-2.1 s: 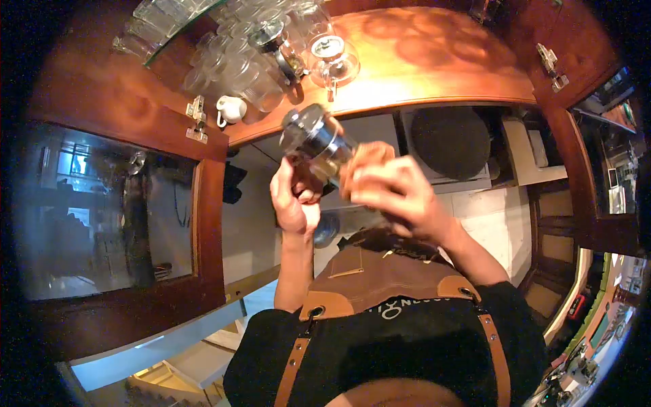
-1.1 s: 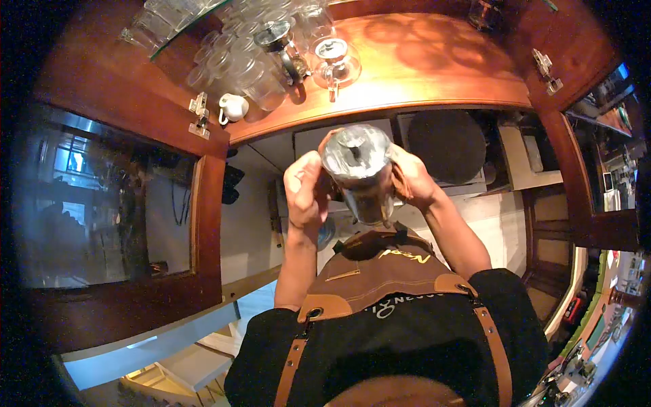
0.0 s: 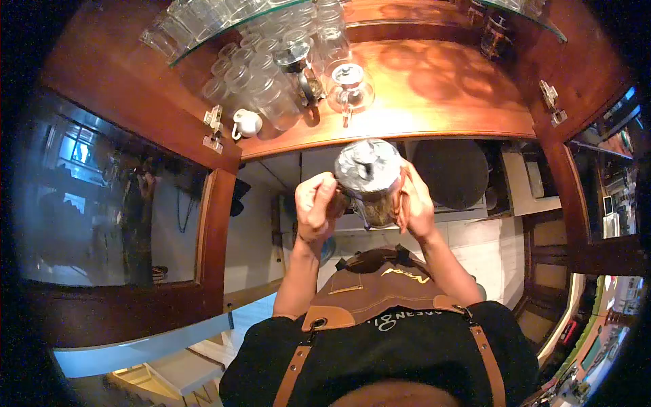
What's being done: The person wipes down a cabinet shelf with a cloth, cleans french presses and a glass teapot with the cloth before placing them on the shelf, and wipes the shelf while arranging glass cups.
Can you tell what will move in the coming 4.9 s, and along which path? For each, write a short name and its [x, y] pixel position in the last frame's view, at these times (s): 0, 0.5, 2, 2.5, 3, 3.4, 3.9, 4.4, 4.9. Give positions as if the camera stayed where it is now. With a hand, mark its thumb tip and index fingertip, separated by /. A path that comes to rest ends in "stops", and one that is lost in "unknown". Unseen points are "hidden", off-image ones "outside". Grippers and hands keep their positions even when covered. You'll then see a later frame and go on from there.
orange-brown cloth: [402, 203] [418, 233] [465, 246] [435, 217] [438, 230] [436, 228] [432, 184] [395, 211] [391, 207]
glass french press with steel lid: [371, 183] [452, 92] [464, 49] stops
glass french press with steel lid: [300, 71] [300, 71] [300, 71] [297, 66] [306, 62] [305, 63] [372, 202] [360, 222] [363, 221]
left hand: [330, 177]/[330, 201] [402, 83]/[402, 107] [436, 157]/[437, 154] [312, 84]/[294, 75] [319, 75]/[309, 74] [319, 97]/[309, 97] [334, 209]/[312, 193] [324, 233]/[311, 214] [333, 233]/[337, 217]
right hand: [400, 180]/[390, 158] [432, 218]/[421, 212] [482, 238]/[476, 230] [451, 205]/[442, 198] [456, 220]/[449, 212] [453, 218]/[446, 208] [443, 201]/[443, 161] [404, 228]/[394, 203] [395, 243]/[385, 225]

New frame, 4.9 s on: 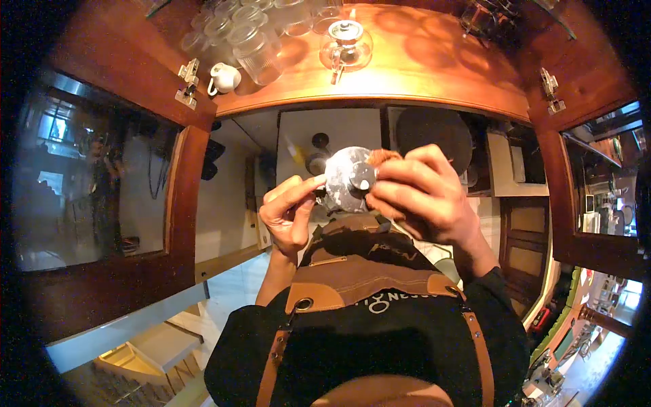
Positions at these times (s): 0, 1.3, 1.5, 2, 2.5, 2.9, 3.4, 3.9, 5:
orange-brown cloth: [384, 168] [367, 170] [417, 155] [402, 143] [364, 168] [379, 131] [369, 159] [373, 137] [364, 159]
glass french press with steel lid: [348, 183] [381, 198] [368, 190] [369, 185] [357, 183] [357, 166] [351, 158] [351, 164] [344, 170]
left hand: [315, 195]/[321, 178] [335, 214]/[355, 190] [324, 216]/[343, 188] [325, 209]/[343, 186] [330, 205]/[347, 183] [323, 190]/[335, 169] [321, 180]/[327, 160] [312, 186]/[317, 165] [357, 193]/[337, 144]
right hand: [386, 209]/[378, 188] [407, 188]/[380, 178] [424, 157]/[404, 148] [422, 158]/[396, 145] [382, 196]/[365, 181] [410, 167]/[386, 141] [389, 197]/[371, 175] [386, 169]/[372, 140] [384, 194]/[367, 163]

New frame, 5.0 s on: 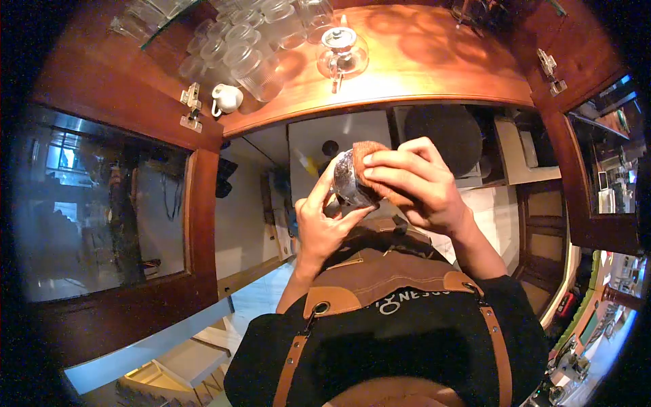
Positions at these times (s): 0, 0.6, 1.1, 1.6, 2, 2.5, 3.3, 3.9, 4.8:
orange-brown cloth: [370, 167] [361, 197] [371, 177] [397, 172] [408, 149] [374, 185] [372, 163] [360, 173] [363, 135]
glass french press with steel lid: [352, 180] [354, 163] [349, 165] [349, 166] [365, 181] [366, 196] [367, 190] [349, 196] [335, 147]
left hand: [368, 200]/[343, 155] [352, 187]/[331, 149] [355, 185]/[326, 148] [356, 190]/[329, 153] [371, 206]/[345, 161] [375, 216]/[352, 174] [381, 211]/[349, 167] [382, 216]/[337, 155] [322, 164]/[319, 143]
right hand: [394, 200]/[373, 171] [369, 219]/[350, 188] [387, 198]/[367, 178] [398, 185]/[389, 160] [426, 161]/[402, 138] [378, 190]/[373, 178] [385, 174]/[366, 165] [381, 193]/[366, 183] [366, 154]/[371, 103]

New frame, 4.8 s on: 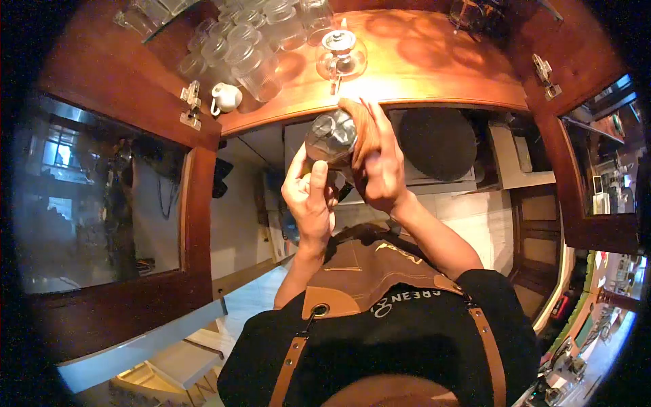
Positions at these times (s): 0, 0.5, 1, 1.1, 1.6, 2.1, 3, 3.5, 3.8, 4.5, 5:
orange-brown cloth: [361, 134] [357, 140] [374, 158] [378, 162] [377, 175] [391, 160] [381, 129] [396, 134] [422, 186] [443, 140] [414, 143]
glass french press with steel lid: [334, 146] [322, 138] [342, 154] [344, 161] [323, 174] [325, 122] [354, 108] [412, 174] [391, 168] [414, 140] [408, 160]
left hand: [321, 162]/[318, 142] [283, 155]/[290, 139] [293, 161]/[308, 133] [294, 161]/[310, 132] [247, 156]/[292, 127] [251, 132]/[284, 140] [335, 125]/[329, 107] [378, 159]/[357, 133] [347, 142]/[333, 138] [394, 145]/[375, 114] [406, 174]/[393, 137]
right hand: [364, 153]/[369, 103] [364, 136]/[357, 129] [362, 130]/[343, 136] [365, 128]/[340, 132] [370, 139]/[341, 146] [409, 138]/[386, 126] [385, 149]/[386, 120] [406, 120]/[385, 127] [397, 170]/[379, 160] [457, 149]/[446, 125] [425, 150]/[421, 139]

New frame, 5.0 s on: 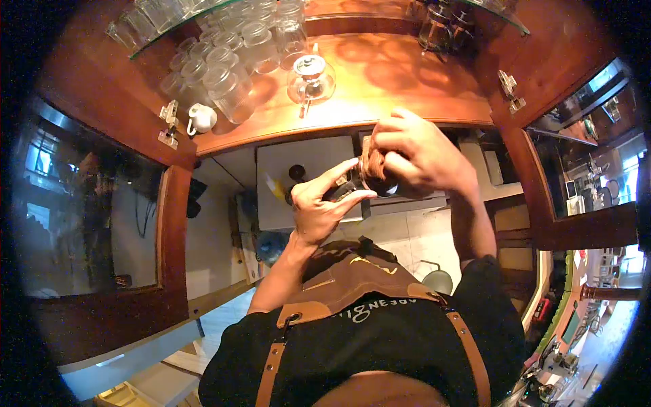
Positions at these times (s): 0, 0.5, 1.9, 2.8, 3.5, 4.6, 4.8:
orange-brown cloth: [374, 163] [409, 115] [401, 206] [442, 234] [422, 226] [446, 235] [453, 235]
glass french press with steel lid: [368, 178] [353, 167] [391, 76] [416, 17] stops
left hand: [368, 192]/[354, 157] [353, 189]/[329, 152] [367, 70]/[364, 63] [424, 28]/[419, 23] [451, 38]/[436, 29] [455, 50]/[454, 49] [450, 53]/[453, 49]
right hand: [385, 168]/[382, 158] [418, 104]/[410, 104] [419, 196]/[406, 190] [455, 235]/[451, 224] [441, 222]/[432, 212] [460, 234]/[456, 224] [466, 235]/[463, 225]

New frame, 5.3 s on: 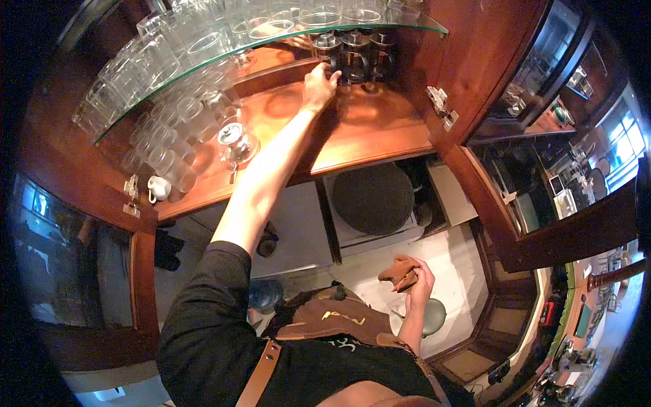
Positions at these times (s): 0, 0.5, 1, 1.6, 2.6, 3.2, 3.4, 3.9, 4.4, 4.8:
orange-brown cloth: [400, 273] [394, 274] [386, 284] [384, 292] [299, 216] [289, 212] [275, 231] [269, 244] [268, 245] [262, 250]
glass french press with steel lid: [328, 56] [329, 56] [327, 73] stops
small glass french press: hidden hidden [242, 225] [265, 227] [283, 244] [265, 244] [262, 248] [272, 264] [260, 264] [246, 244]
left hand: [340, 72]/[329, 66] [341, 73]/[328, 65] [318, 257]/[319, 253] [278, 237]/[276, 239] [276, 262]/[274, 270] [243, 250]/[246, 266] [240, 257]/[240, 273] [253, 273]/[247, 286] [247, 276]/[241, 284] [235, 260]/[232, 274]
right hand: [415, 269]/[410, 259] [411, 269]/[405, 259] [397, 276]/[394, 271] [396, 282]/[393, 277] [313, 228]/[301, 212] [301, 204]/[289, 196] [290, 235]/[276, 229] [283, 245]/[265, 240] [260, 235]/[261, 238] [264, 246]/[263, 239]

